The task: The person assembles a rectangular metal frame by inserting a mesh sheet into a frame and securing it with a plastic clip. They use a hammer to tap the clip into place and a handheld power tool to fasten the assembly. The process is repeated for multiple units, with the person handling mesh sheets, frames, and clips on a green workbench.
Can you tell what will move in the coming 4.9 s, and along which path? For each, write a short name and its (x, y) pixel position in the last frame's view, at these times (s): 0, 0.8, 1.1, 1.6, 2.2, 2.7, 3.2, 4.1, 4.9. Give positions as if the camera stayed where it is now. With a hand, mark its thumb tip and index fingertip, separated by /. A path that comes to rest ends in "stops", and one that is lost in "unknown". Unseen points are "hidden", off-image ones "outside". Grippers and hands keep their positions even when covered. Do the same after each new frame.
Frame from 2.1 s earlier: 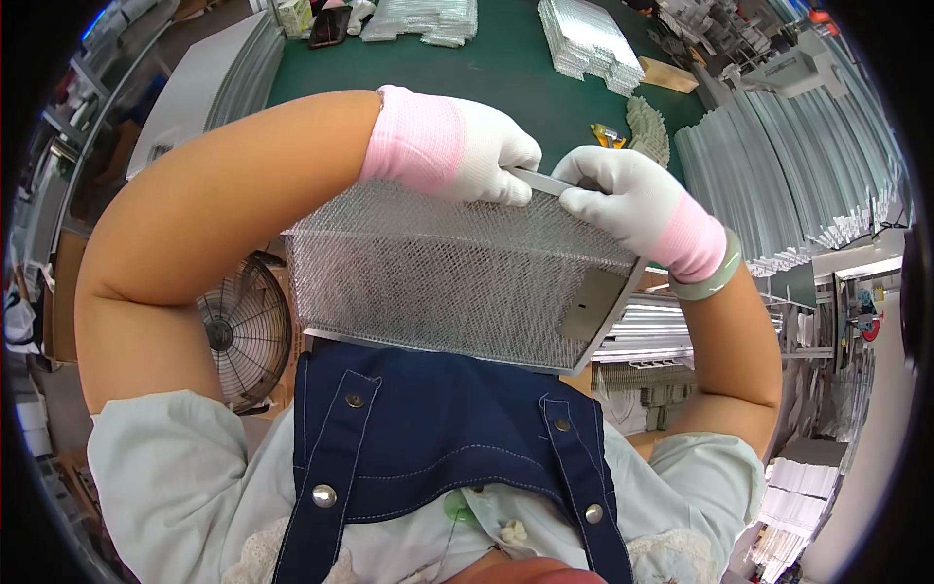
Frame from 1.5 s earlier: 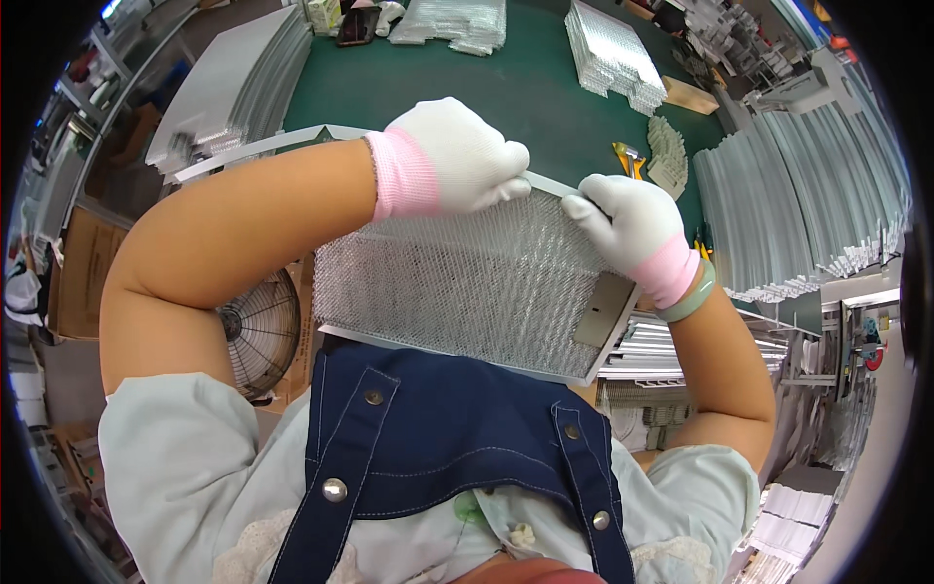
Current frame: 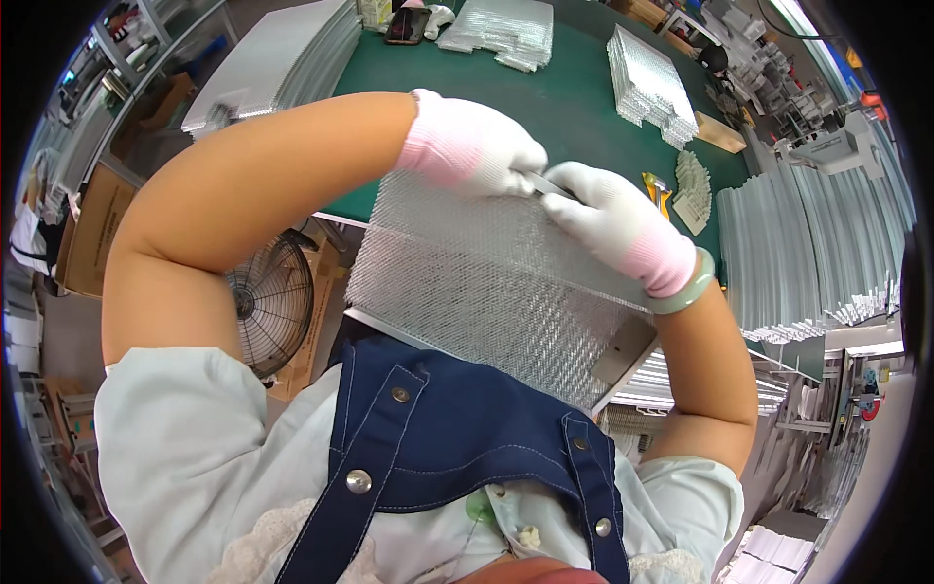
metal-framed mesh filter panel: (493, 286) (500, 291) (495, 284) (491, 300) (547, 250) (449, 249) (455, 280) (445, 281) (465, 287)
left hand: (521, 193)/(505, 179) (524, 186)/(508, 174) (498, 184)/(488, 180) (499, 207)/(474, 185) (476, 317)/(469, 313) (497, 157)/(483, 141) (488, 199)/(492, 181) (496, 205)/(469, 192) (552, 205)/(527, 194)
right hand: (554, 202)/(553, 202) (562, 202)/(580, 212) (551, 205)/(559, 213) (533, 210)/(559, 220) (652, 216)/(651, 228) (534, 391)/(517, 362) (551, 189)/(568, 184) (548, 207)/(569, 203) (579, 210)/(603, 208)

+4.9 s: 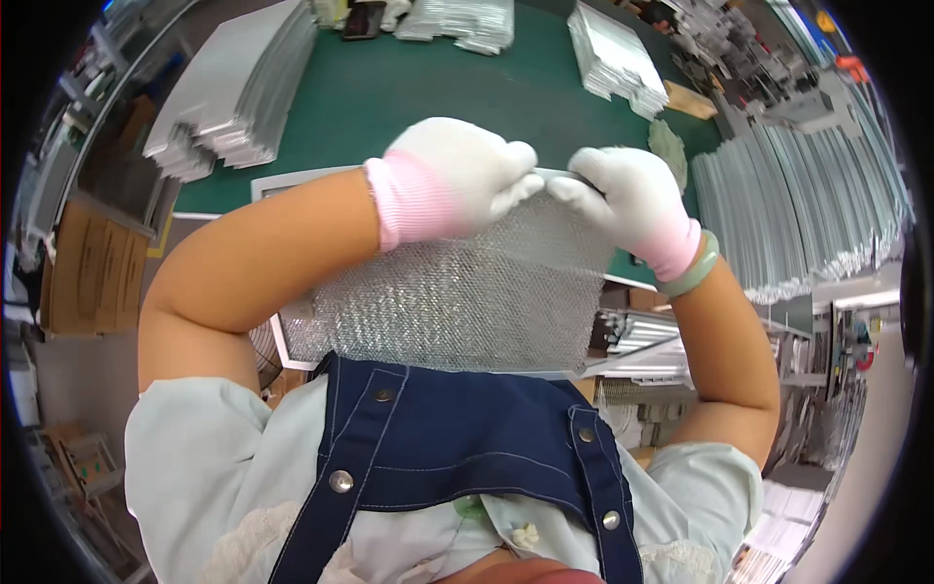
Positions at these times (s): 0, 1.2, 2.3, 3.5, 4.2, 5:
metal-framed mesh filter panel: (445, 277) (462, 269) (460, 263) (455, 264) (471, 256) (463, 263)
yellow plastic scraper: hidden (637, 167) (598, 186) (578, 174) stops
left hand: (525, 184)/(498, 175) (511, 196)/(485, 201) (523, 183)/(494, 185) (522, 175)/(502, 174) (570, 170)/(555, 174) (566, 189)/(539, 182)
right hand: (553, 187)/(578, 182) (629, 172)/(639, 178) (606, 193)/(616, 183) (573, 181)/(587, 177) (606, 190)/(588, 185) (601, 200)/(599, 191)

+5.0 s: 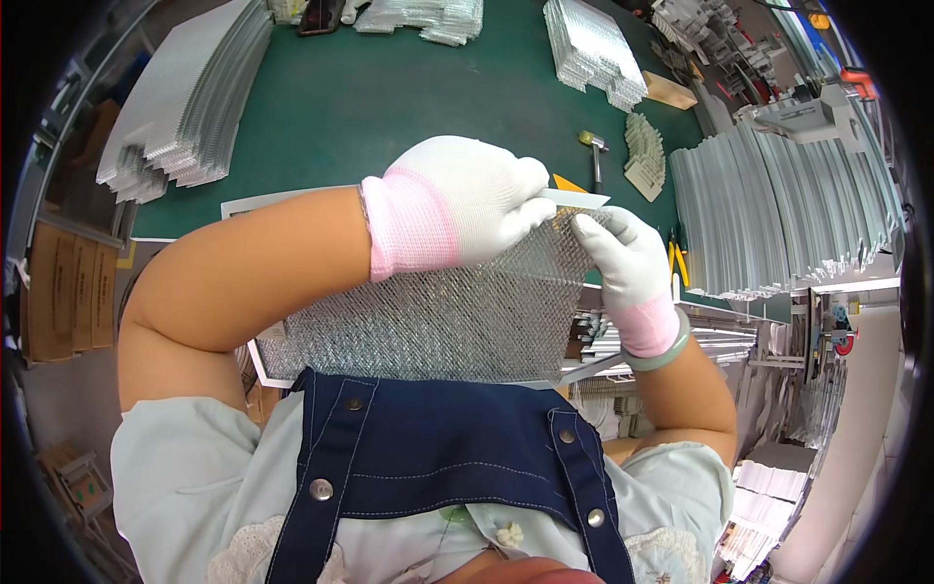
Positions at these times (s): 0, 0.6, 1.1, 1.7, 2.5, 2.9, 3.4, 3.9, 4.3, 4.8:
metal-framed mesh filter panel: (426, 295) (425, 295) (420, 299) (409, 303) (414, 299) (423, 284) (411, 289) (435, 183) (571, 67) (516, 69)
yellow plastic scraper: (569, 196) (569, 196) (543, 188) (522, 237) (522, 262) (557, 232) stops
left hand: (538, 213)/(508, 203) (535, 209)/(507, 201) (490, 237)/(480, 214) (493, 262)/(478, 220) (498, 264)/(475, 221) (513, 242)/(494, 194) (460, 204)/(441, 200) (410, 81)/(394, 88) (521, 5)/outside outside
right hand: (577, 223)/(575, 208) (559, 196)/(568, 188) (549, 201)/(565, 197) (522, 254)/(521, 233) (532, 267)/(533, 247) (544, 178)/(547, 168) (527, 201)/(545, 210) (693, 291)/(692, 256) (667, 129)/(663, 100) (586, 98)/(605, 64)

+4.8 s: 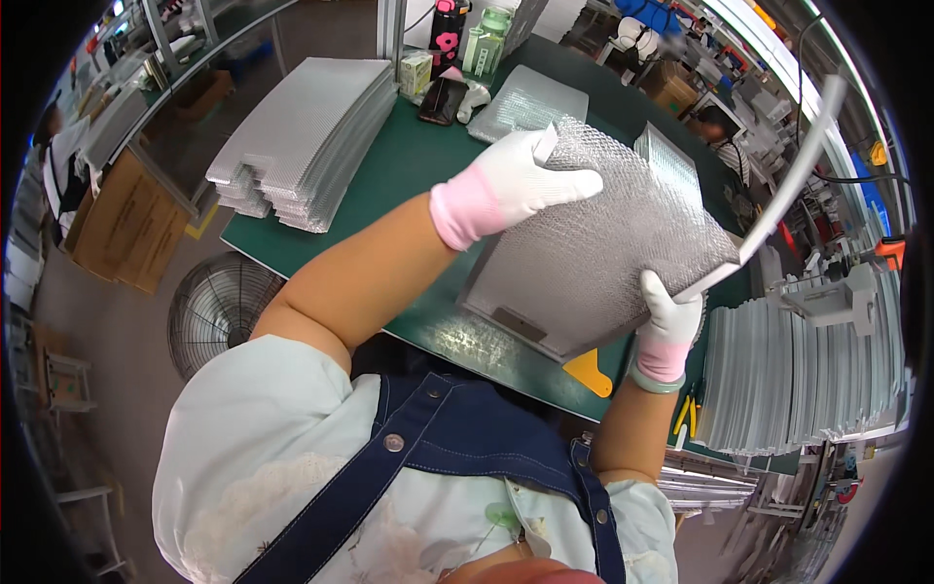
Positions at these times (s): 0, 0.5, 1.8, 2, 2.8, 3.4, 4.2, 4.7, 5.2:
metal-framed mesh filter panel: (591, 248) (598, 259) (619, 317) (622, 301) (595, 271) (608, 266) (574, 348) (546, 341) (557, 349)
left hand: (591, 191)/(607, 172) (596, 202)/(608, 172) (482, 317)/(482, 302) (483, 316)/(483, 301) (587, 186)/(582, 173) (575, 175)/(568, 163) (562, 274)/(565, 243) (554, 266)/(536, 206) (565, 277)/(557, 244)
right hand: (640, 280)/(667, 244) (655, 291)/(679, 254) (559, 355)/(568, 342) (557, 358)/(567, 340) (653, 302)/(661, 269) (701, 265)/(755, 241) (663, 360)/(688, 319) (628, 317)/(633, 290) (635, 335)/(644, 311)

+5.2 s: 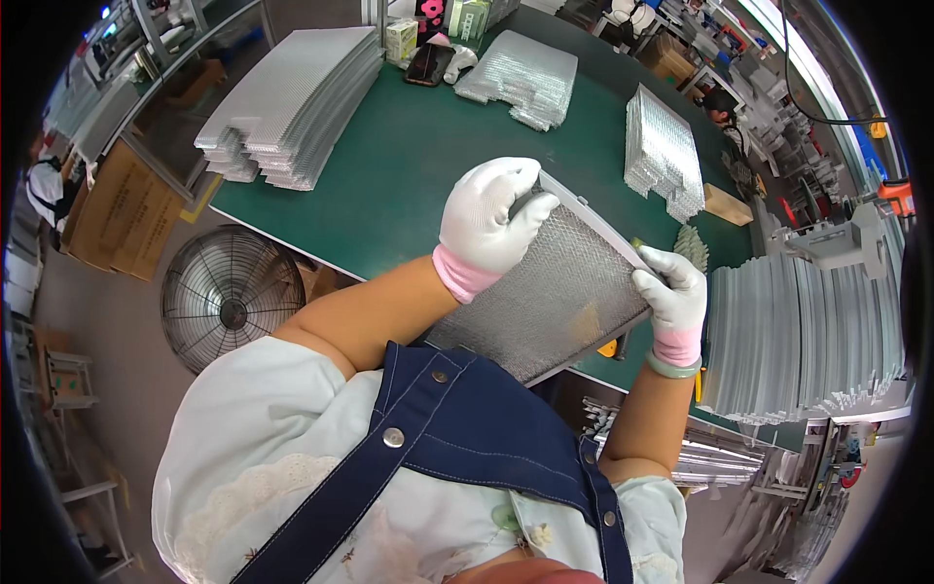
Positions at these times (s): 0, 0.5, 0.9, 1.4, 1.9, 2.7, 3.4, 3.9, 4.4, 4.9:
metal-framed mesh filter panel: (547, 289) (547, 292) (552, 301) (551, 309) (541, 314) (557, 195) (580, 204) (576, 199) (586, 181) (607, 194)
black-handled hammer: (623, 342) (623, 342) (623, 342) (623, 342) (623, 342) (623, 342) (684, 308) (676, 324) (666, 333) (666, 333)
gray and orange power screwdriver: (854, 237) (854, 237) (854, 237) (854, 237) (854, 237) (854, 237) (854, 237) (854, 237) (854, 237) (827, 218)
left hand: (551, 208)/(539, 171) (548, 227)/(556, 181) (558, 242)/(554, 192) (552, 253)/(552, 205) (553, 263)/(548, 195) (597, 322)/(595, 267) (611, 312)/(612, 272) (611, 312)/(605, 276) (611, 302)/(615, 271) (652, 320)/(643, 287)
right hand: (632, 277)/(640, 252) (638, 289)/(645, 264) (610, 274)/(616, 238) (609, 280)/(611, 248) (598, 273)/(612, 249) (583, 313)/(594, 284) (692, 331)/(699, 304) (698, 341)/(696, 303) (841, 262)/(843, 256) unknown

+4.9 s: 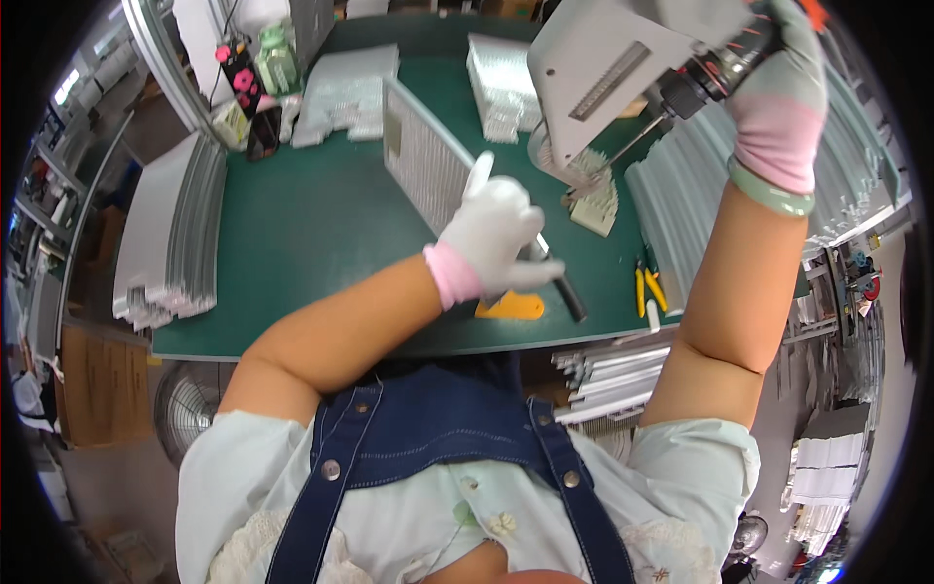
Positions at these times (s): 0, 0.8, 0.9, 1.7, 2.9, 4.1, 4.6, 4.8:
metal-framed mesh filter panel: (438, 172) (429, 181) (444, 176) (435, 182) (386, 257) (507, 366) stops
gray and orange power screwdriver: (664, 58) (627, 113) (633, 109) (603, 121) (640, 143) (640, 213) (642, 254) (568, 268)
left hand: (548, 269)/(523, 242) (551, 259)/(542, 228) (554, 259)/(547, 228) (553, 263)/(544, 228) (348, 159)/(332, 132) (469, 351)/(461, 329) (476, 337)/(466, 317) (493, 339)/(488, 319)
right hand: (794, 11)/outside (728, 66)/(706, 40) (719, 61)/(695, 37) (680, 40)/(634, 16) (704, 88)/(707, 95) (800, 117)/(778, 80) (822, 167)/(809, 106) (768, 168)/(754, 95)

